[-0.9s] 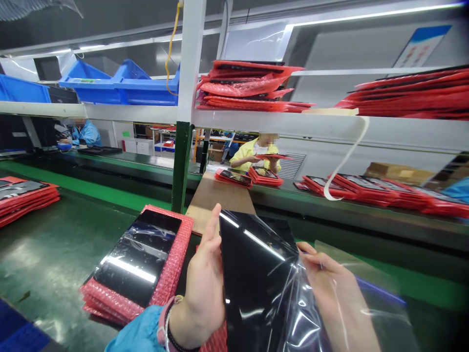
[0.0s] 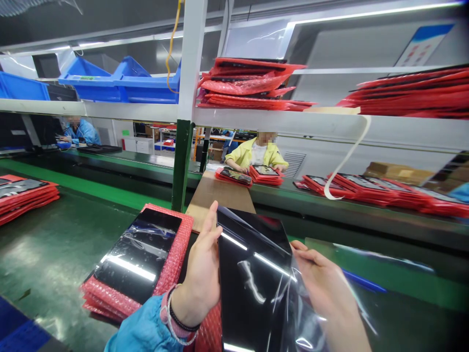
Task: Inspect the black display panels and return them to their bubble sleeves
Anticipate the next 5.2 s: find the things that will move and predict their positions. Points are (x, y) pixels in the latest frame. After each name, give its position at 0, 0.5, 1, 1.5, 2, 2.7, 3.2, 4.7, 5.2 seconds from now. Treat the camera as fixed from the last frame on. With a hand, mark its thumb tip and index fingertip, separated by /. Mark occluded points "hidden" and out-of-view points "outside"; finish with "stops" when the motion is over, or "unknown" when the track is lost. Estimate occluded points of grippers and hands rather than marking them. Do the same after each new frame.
black display panel: (256, 284) (253, 283) (251, 281) (248, 301) (235, 316) (209, 306) (141, 274) (138, 261) (138, 261)
pink bubble sleeve: (210, 328) (210, 328) (210, 328) (210, 328) (236, 319) (211, 313) (144, 277) (140, 263) (140, 263)
black display panel: hidden hidden hidden hidden hidden (271, 348) (271, 348) (251, 323) (306, 318)
blue pen: (355, 279) (352, 278) (353, 277) (302, 281) (267, 293) (314, 333) (290, 325) (306, 349) outside
left hand: (222, 229)/(217, 204) (216, 223)/(214, 202) (215, 223)/(211, 204) (210, 242)/(211, 231) (205, 268)/(207, 272) (189, 257)/(190, 245) (139, 238)/(141, 231) (226, 267)/(227, 269) (245, 263)/(238, 236)
right hand: (292, 251)/(302, 243) (289, 252)/(298, 240) (287, 243)/(294, 238) (268, 259)/(268, 249) (252, 271)/(257, 262) (302, 301)/(288, 284) (288, 306)/(274, 285) (257, 322)/(274, 351) (374, 306)/(326, 287)

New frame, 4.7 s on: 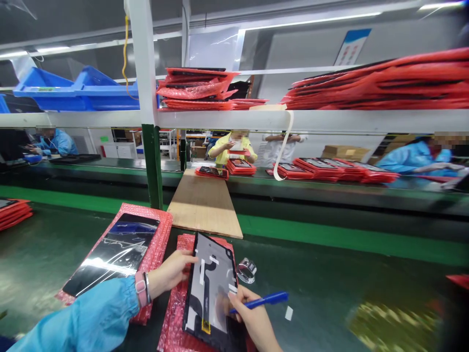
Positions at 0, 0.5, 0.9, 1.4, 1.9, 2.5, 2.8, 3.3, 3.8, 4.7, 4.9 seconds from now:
black display panel: (213, 288) (215, 260) (223, 242) (210, 231) (207, 234) (211, 237) (208, 238) (208, 240) (208, 239) (199, 234) (209, 208)
blue pen: (260, 302) (321, 298) (344, 282) (309, 277) (318, 274) (326, 276) (320, 272) (318, 269) (312, 269) (291, 263) (288, 250)
left hand: (199, 252)/(201, 254) (200, 240)/(198, 221) (191, 221)/(185, 196) (188, 221)/(181, 202) (186, 218)/(181, 198) (191, 223)/(184, 197) (187, 216)/(187, 196) (190, 213)/(191, 201) (185, 212)/(189, 203) (187, 214)/(183, 196) (193, 226)/(206, 211)
right hand: (224, 291)/(239, 311) (290, 254)/(269, 250) (271, 248)/(261, 235) (238, 236)/(248, 251) (252, 237)/(246, 237) (252, 235)/(258, 260) (256, 238)/(257, 237) (255, 237)/(255, 234) (248, 247)/(258, 240) (245, 237)/(249, 218) (270, 231)/(247, 213)

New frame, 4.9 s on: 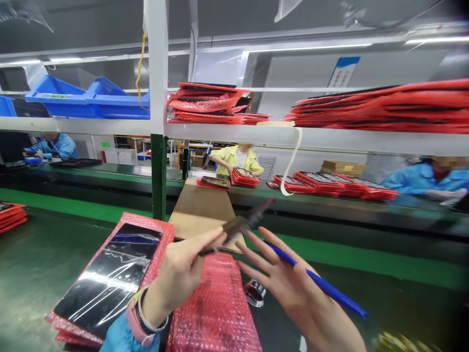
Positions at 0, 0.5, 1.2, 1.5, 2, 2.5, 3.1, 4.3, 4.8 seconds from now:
black display panel: (234, 230) (244, 250) (274, 256) (215, 235) (201, 223) (202, 224) (208, 233) (206, 260) (214, 265)
blue pen: (317, 280) (339, 304) (402, 346) (343, 316) (295, 315) (313, 316) (331, 329) outside outside
left hand: (206, 245)/(220, 228) (269, 347)/(287, 340) (191, 221)/(187, 235) (159, 222)/(159, 226) (143, 237)/(147, 244) (137, 219)/(142, 225) (140, 216)/(142, 221) (140, 212)/(141, 223) (156, 220)/(154, 234)
right hand: (295, 256)/(263, 232) (289, 276)/(286, 267) (348, 311)/(340, 301) (291, 269)/(280, 243) (249, 280)/(268, 235) (273, 295)/(273, 241) (259, 285)/(258, 282) (292, 301)/(271, 292) unknown

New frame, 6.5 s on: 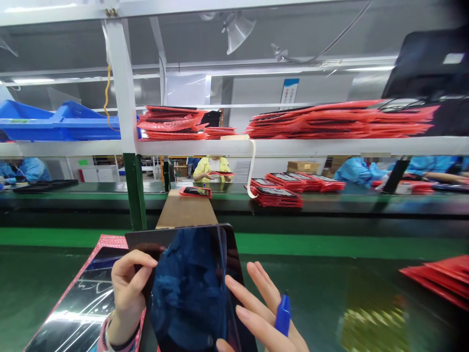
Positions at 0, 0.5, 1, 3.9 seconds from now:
black display panel: (192, 291) (201, 295) (223, 305) (235, 299)
blue pen: hidden hidden (371, 341) (307, 272)
left hand: (150, 262)/(155, 269) (162, 278)/(170, 289) (183, 292)/(201, 309) (189, 265)/(191, 241)

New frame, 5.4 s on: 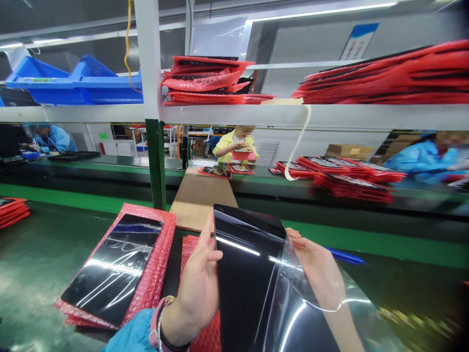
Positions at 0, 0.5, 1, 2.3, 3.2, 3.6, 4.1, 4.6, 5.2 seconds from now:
black display panel: (254, 279) (263, 279) (271, 283) (215, 312) (117, 258) stops
pink bubble sleeve: (196, 288) (196, 288) (196, 288) (212, 316) (120, 262) stops
black display panel: hidden hidden hidden hidden (214, 299) (214, 299) (214, 297) (217, 293) (229, 250)
blue pen: (341, 255) (353, 260) (369, 266) (254, 265) (267, 296) (281, 308) (258, 313) (265, 307) (384, 323)
left hand: (222, 252)/(216, 212) (215, 236)/(222, 212) (215, 238)/(222, 214) (203, 282)/(201, 267) (118, 222)/(117, 214) (186, 279)/(187, 265) (197, 270)/(196, 267) (203, 260)/(204, 259) (207, 228)/(199, 210)

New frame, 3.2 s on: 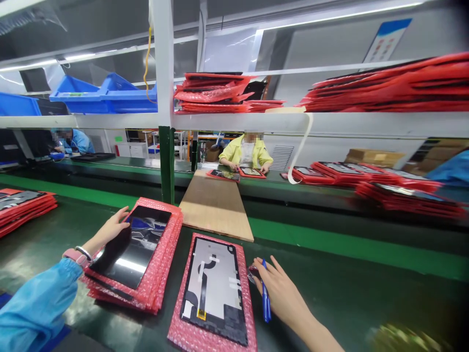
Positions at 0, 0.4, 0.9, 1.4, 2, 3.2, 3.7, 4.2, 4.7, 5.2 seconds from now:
black display panel: (214, 287) (214, 287) (215, 287) (218, 284) (227, 239) (214, 222) (220, 233) (224, 234) (229, 238) (234, 242)
blue pen: (265, 291) (276, 300) (256, 305) (262, 300) (357, 305) (327, 282) (335, 286) (332, 290) (330, 288) (330, 280)
left hand: (132, 215)/(132, 209) (190, 268)/(191, 256) (200, 262)/(200, 260) (206, 253)/(207, 254) (208, 220)/(203, 206) (197, 210)/(188, 196) (203, 213)/(197, 198) (210, 220)/(203, 202) (214, 222)/(210, 205) (218, 225)/(215, 206)
right hand: (253, 277)/(248, 269) (254, 276)/(236, 281) (228, 288)/(238, 308) (235, 280)/(239, 299) (295, 247)/(279, 244) (265, 233)/(261, 236) (266, 239)/(268, 255) (272, 239)/(272, 260) (271, 235)/(291, 265) (272, 229)/(286, 259)

